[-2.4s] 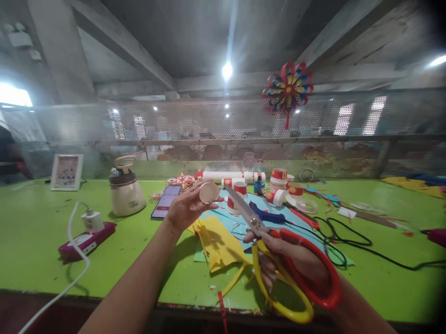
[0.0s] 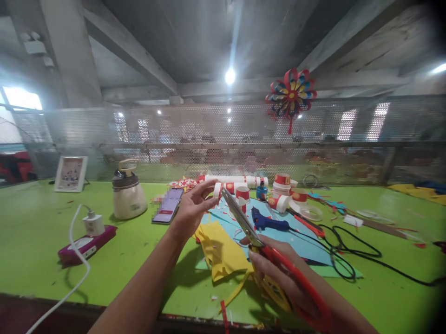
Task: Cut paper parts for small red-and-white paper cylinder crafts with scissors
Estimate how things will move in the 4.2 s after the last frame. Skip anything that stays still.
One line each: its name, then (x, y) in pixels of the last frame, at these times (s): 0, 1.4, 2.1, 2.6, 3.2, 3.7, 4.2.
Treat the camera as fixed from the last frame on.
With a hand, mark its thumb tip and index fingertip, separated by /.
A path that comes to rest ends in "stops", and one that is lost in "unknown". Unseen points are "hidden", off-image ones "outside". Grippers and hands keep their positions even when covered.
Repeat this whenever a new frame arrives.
left hand: (219, 200)/(218, 182) (221, 203)/(218, 183) (222, 205)/(220, 185) (221, 205)/(220, 186) (206, 189)/(220, 196) (204, 188)/(218, 197) (205, 188)/(215, 195)

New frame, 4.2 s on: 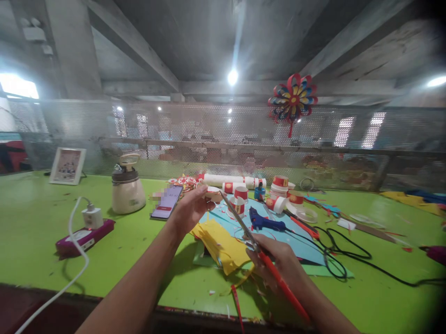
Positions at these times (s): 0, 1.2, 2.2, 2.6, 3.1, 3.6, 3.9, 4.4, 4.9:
round white paper cup base: (213, 195) (209, 200) (212, 206) stops
left hand: (207, 186)/(216, 193) (206, 190)/(214, 198) (209, 197)/(216, 205) stops
right hand: (249, 249)/(243, 250) (258, 262)/(245, 253) (256, 265)/(244, 263) (254, 262)/(248, 273) (249, 259)/(267, 278) (251, 261)/(266, 283) (252, 261)/(256, 281) (253, 262)/(261, 278) (252, 261)/(266, 281)

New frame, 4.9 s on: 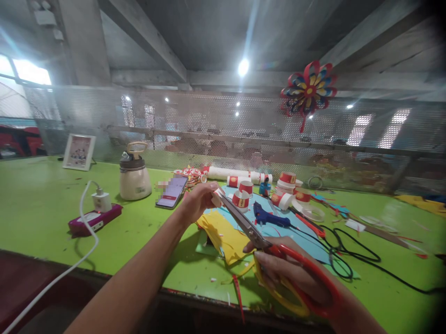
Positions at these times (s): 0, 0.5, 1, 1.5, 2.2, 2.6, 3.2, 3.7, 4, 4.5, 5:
red and yellow handled scissors: (265, 248) (265, 247) (265, 247) (265, 247) (265, 246) (267, 245) (267, 246) (265, 240) (264, 239) (256, 235) (257, 236)
round white paper cup base: (217, 198) (216, 197) (217, 199) (217, 199) (217, 195) (219, 189) (217, 187) (227, 191) (224, 183) (222, 184) (225, 187)
left hand: (218, 187)/(219, 196) (219, 187)/(219, 197) (219, 187)/(220, 197) (220, 187)/(221, 198) (217, 183)/(219, 193) (213, 183)/(223, 183) (213, 182)/(228, 179) (227, 200)/(233, 181) (227, 193)/(227, 174) (226, 191)/(224, 174) (229, 194)/(230, 177)
right hand: (256, 254)/(270, 274) (257, 256)/(267, 275) (259, 256)/(249, 256) (256, 253)/(252, 264) (257, 254)/(263, 269) (263, 257)/(250, 249) (264, 256)/(252, 247) (261, 250)/(249, 244) (260, 248)/(252, 250) (261, 243)/(250, 219) (260, 242)/(251, 221)

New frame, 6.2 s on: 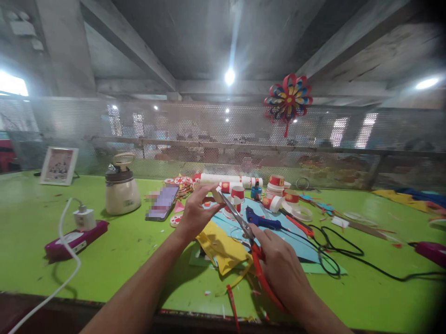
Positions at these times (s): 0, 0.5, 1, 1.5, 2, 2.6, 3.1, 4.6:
red and yellow handled scissors: (252, 241) (253, 243) (253, 243) (253, 243) (256, 241) (260, 245) (263, 250) (264, 251)
round white paper cup base: (218, 195) (219, 196) (219, 195) (219, 196) (215, 194) (213, 194) (205, 205) (209, 211)
left hand: (222, 204)/(220, 185) (223, 204)/(220, 185) (223, 204)/(220, 185) (224, 204)/(221, 185) (221, 202)/(217, 183) (209, 192)/(219, 187) (200, 191)/(208, 199) (206, 198)/(217, 203)
right hand: (259, 249)/(247, 227) (260, 249)/(248, 227) (259, 249)/(248, 227) (260, 250)/(247, 229) (259, 247)/(249, 229) (254, 252)/(244, 238) (268, 248)/(249, 254) (264, 246)/(250, 262)

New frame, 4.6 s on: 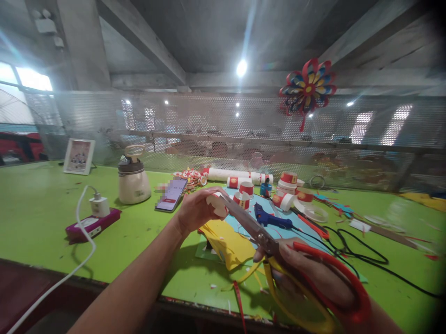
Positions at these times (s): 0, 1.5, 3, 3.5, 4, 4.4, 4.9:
red and yellow handled scissors: (275, 251) (272, 249) (267, 252) (267, 250) stops
round white paper cup base: (217, 205) (218, 203) (225, 190) stops
left hand: (214, 191)/(225, 197) (218, 191)/(229, 200) (219, 193)/(228, 184) (219, 193)/(229, 184) (220, 192)/(228, 183) (220, 193)/(229, 185) (222, 193)/(231, 187)
right hand: (276, 246)/(259, 261) (261, 254)/(272, 275) (257, 252)/(254, 255) (261, 253)/(253, 243) (263, 252)/(255, 239) (262, 251)/(253, 239) (263, 252)/(255, 236)

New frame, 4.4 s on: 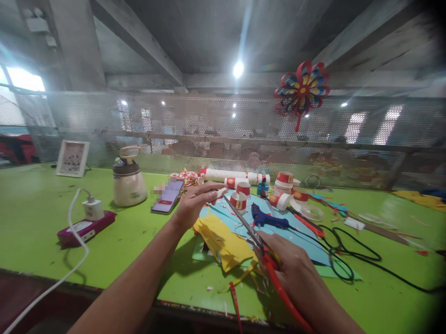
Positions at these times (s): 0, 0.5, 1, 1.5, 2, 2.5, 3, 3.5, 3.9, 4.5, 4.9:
red and yellow handled scissors: (263, 249) (263, 248) (263, 247) (272, 242) (277, 242) (257, 248) (258, 245) (257, 247) (256, 249) (253, 247) (253, 240)
round white paper cup base: (222, 192) (222, 192) (221, 193) (219, 193) (218, 193) (216, 199) (217, 199) (219, 202) (220, 200) (217, 194) (215, 197)
left hand: (216, 194)/(225, 186) (218, 194)/(227, 187) (220, 196)/(227, 188) (217, 194)/(224, 186) (209, 191)/(222, 181) (206, 195)/(225, 180) (208, 192)/(225, 185) (208, 203)/(229, 196) (212, 194)/(228, 188) (211, 188)/(219, 188) (212, 191)/(216, 190)
right hand: (258, 252)/(250, 240) (259, 253)/(252, 236) (263, 256)/(255, 235) (264, 243)/(257, 232) (275, 242)/(267, 223) (265, 260)/(254, 237) (257, 257)/(251, 236) (258, 255)/(252, 238) (255, 257)/(253, 245) (262, 249)/(257, 245) (267, 231)/(269, 252)

